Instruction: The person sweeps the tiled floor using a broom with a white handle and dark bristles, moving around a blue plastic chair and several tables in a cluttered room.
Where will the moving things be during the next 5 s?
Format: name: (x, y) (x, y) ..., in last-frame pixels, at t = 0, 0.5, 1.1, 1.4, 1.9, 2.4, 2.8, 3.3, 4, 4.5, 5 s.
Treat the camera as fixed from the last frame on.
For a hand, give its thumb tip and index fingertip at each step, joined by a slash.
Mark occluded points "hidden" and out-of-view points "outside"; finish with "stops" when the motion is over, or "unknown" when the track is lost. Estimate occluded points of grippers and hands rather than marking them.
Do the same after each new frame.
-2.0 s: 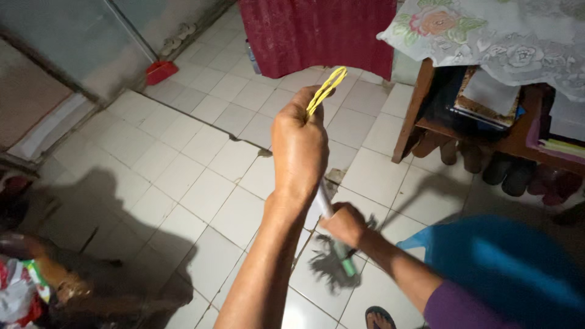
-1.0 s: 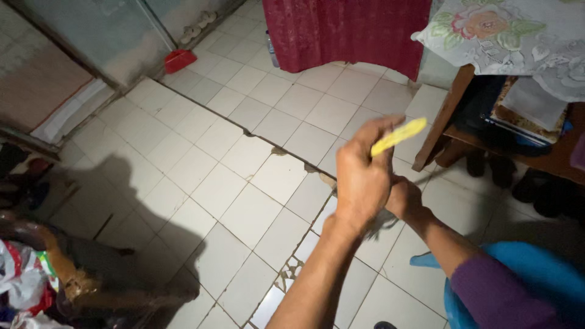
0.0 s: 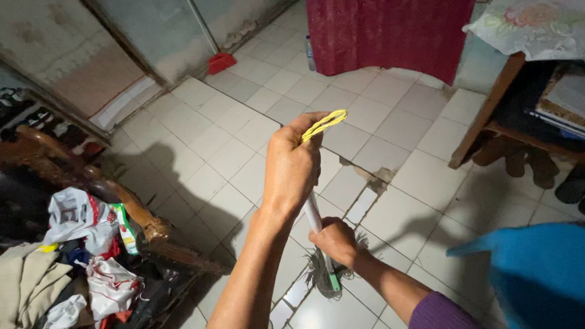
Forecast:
gray string mop with white handle: (314, 219) (318, 178) (286, 137) (253, 199) (273, 167) (256, 103) (227, 127) (246, 107) (238, 86) (184, 118) (216, 66)
left hand: (318, 131)/(334, 117) (317, 97)/(328, 79) (272, 64)/(282, 48) (257, 97)/(262, 80) (255, 96)/(265, 72) (226, 51)/(236, 33) (219, 45)/(224, 26) (236, 28)/(240, 15) (221, 20)/(228, 9) (199, 43)/(202, 32) (189, 12)/(190, 1)
right hand: (311, 231)/(317, 236) (313, 160)/(317, 161) (290, 164)/(294, 167) (247, 201)/(255, 204) (277, 162)/(283, 160) (270, 127)/(274, 129) (219, 144)/(219, 147) (250, 127)/(254, 127) (242, 111)/(249, 114) (201, 139)/(206, 139) (227, 94)/(233, 92)

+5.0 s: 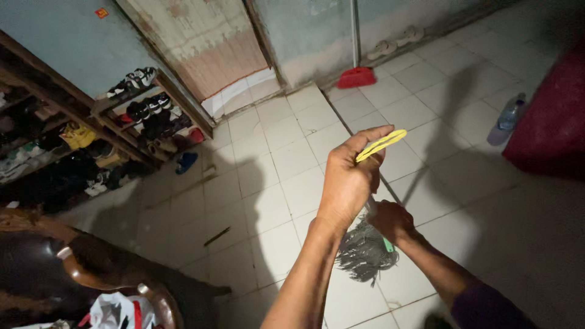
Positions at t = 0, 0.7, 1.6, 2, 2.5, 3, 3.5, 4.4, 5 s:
gray string mop with white handle: (372, 208) (334, 216) (372, 141) (300, 164) (277, 154) (315, 111) (257, 140) (319, 67) (254, 91)
left hand: (378, 156)/(391, 131) (351, 121)/(359, 104) (381, 57)/(389, 45) (348, 77)/(355, 62) (326, 57)/(335, 38) (303, 51)/(308, 36) (291, 60)/(298, 46) (313, 11)/(317, 2) (283, 25)/(287, 17)
right hand: (364, 215)/(373, 210) (306, 209)/(308, 204) (359, 167)/(365, 168) (304, 176)/(309, 176) (305, 158)/(312, 159) (325, 141)/(334, 143) (276, 159)/(280, 159) (324, 98)/(324, 92) (266, 115)/(269, 114)

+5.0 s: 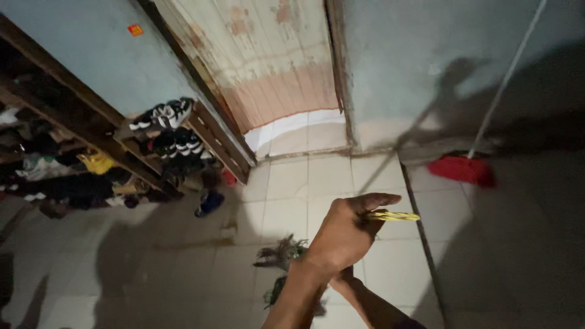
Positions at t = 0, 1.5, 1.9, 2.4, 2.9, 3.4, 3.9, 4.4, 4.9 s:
gray string mop with white handle: (292, 256) outside outside hidden hidden hidden hidden hidden hidden
left hand: (383, 220)/(399, 200) outside unknown
right hand: (308, 252)/(315, 244) outside outside outside unknown

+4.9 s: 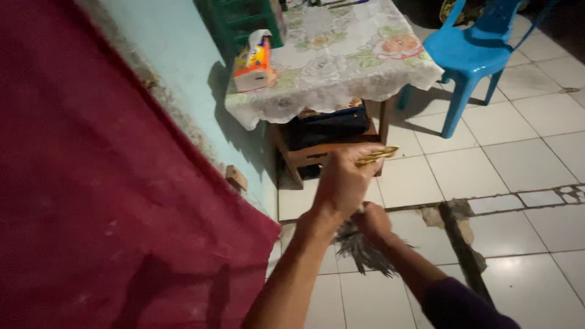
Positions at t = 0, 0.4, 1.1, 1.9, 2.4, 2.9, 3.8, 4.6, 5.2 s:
gray string mop with white handle: (356, 218) (309, 239) (486, 238) (343, 235) (365, 298) (554, 325) outside outside outside
left hand: (382, 160)/(386, 150) (341, 161)/(346, 150) outside (370, 174)/(377, 166) (451, 204)/(448, 185) outside outside/(416, 310) outside outside
right hand: (353, 216)/(359, 213) (306, 221)/(313, 221) (470, 219)/(477, 223) (339, 241)/(346, 241) (346, 257)/(352, 255) (513, 276)/(517, 278) (353, 315)/(360, 308) (458, 324)/(464, 325) outside

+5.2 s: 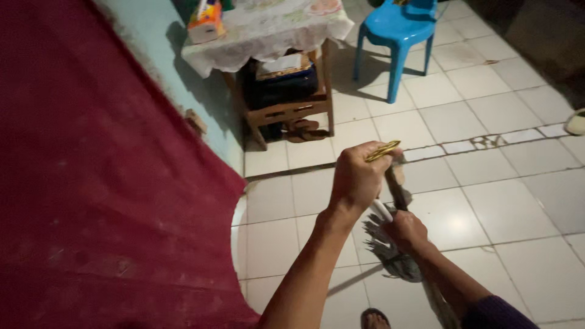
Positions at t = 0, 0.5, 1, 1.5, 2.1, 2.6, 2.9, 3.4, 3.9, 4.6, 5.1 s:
gray string mop with white handle: (383, 212) (263, 246) (278, 327) (469, 307) (396, 320) outside outside outside outside (406, 254) (399, 156)
left hand: (386, 159)/(398, 153) (249, 185)/(256, 174) (323, 218)/(323, 197) outside/(575, 238) (412, 311)/(428, 296) outside outside outside outside (480, 227)/(491, 221) (448, 84)/(461, 82)
right hand: (383, 227)/(388, 223) (272, 255)/(278, 251) (282, 265)/(286, 264) (435, 288)/(443, 298) (389, 308)/(396, 301) outside outside outside outside (398, 253)/(396, 261) (393, 187)/(395, 184)

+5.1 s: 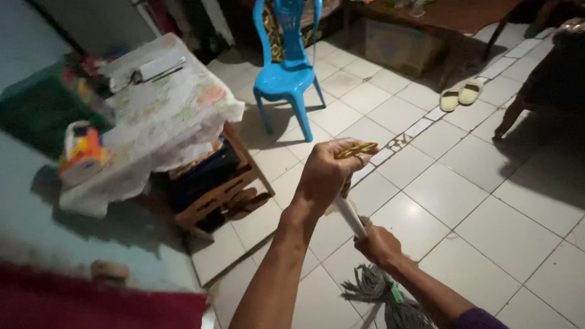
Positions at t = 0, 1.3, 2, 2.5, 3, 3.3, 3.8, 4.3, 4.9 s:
gray string mop with white handle: (352, 219) (373, 281) (339, 284) (224, 203) (284, 264) outside (264, 291) (201, 222) (324, 288)
left hand: (367, 156)/(376, 148) (404, 255)/(433, 249) (329, 251)/(346, 254) (211, 172)/(229, 170) (266, 235)/(287, 235) outside (243, 258)/(253, 269) (180, 193)/(202, 201) (340, 292)/(375, 287)
right hand: (358, 239)/(358, 234) (385, 280)/(388, 298) (355, 304)/(359, 306) (247, 214)/(251, 217) (308, 277)/(310, 281) outside (291, 309)/(291, 317) (225, 234)/(225, 240) (349, 290)/(349, 299)

